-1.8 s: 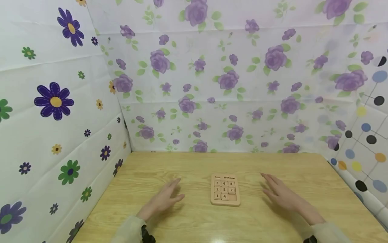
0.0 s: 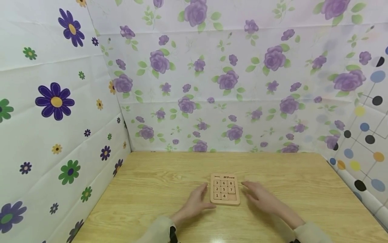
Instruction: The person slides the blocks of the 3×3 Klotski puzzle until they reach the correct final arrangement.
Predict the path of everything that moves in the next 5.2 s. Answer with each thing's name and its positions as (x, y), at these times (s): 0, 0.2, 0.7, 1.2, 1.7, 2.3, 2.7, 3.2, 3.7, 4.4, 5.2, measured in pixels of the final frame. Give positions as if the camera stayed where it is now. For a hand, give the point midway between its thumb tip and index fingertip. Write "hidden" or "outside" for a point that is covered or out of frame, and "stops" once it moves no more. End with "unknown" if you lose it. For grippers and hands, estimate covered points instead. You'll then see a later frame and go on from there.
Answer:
right hand: (240, 186) (239, 187) (234, 192) (230, 200) (226, 200) (225, 201) (225, 201) (231, 203) (234, 202) (228, 200) (217, 198)

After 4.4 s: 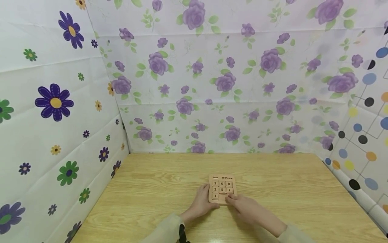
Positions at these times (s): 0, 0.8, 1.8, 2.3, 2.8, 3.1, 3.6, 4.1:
right hand: (226, 200) (215, 199) (216, 199) (222, 201) (223, 201) (219, 198) (215, 196) (214, 194)

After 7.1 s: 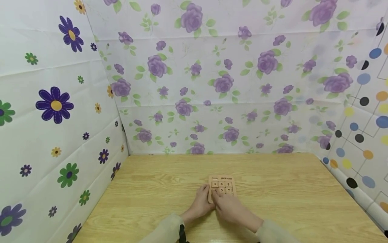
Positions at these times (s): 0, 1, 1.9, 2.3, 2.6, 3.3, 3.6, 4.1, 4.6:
right hand: (211, 195) (210, 188) (209, 192) (210, 194) (210, 195) (214, 188) (217, 187) (216, 188) (214, 188)

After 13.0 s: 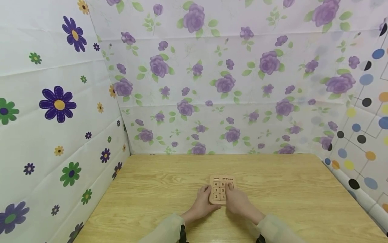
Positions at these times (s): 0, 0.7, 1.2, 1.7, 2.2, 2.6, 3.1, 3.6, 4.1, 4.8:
right hand: (224, 189) (225, 194) (226, 197) (226, 200) (226, 199) (226, 197) (226, 195) stops

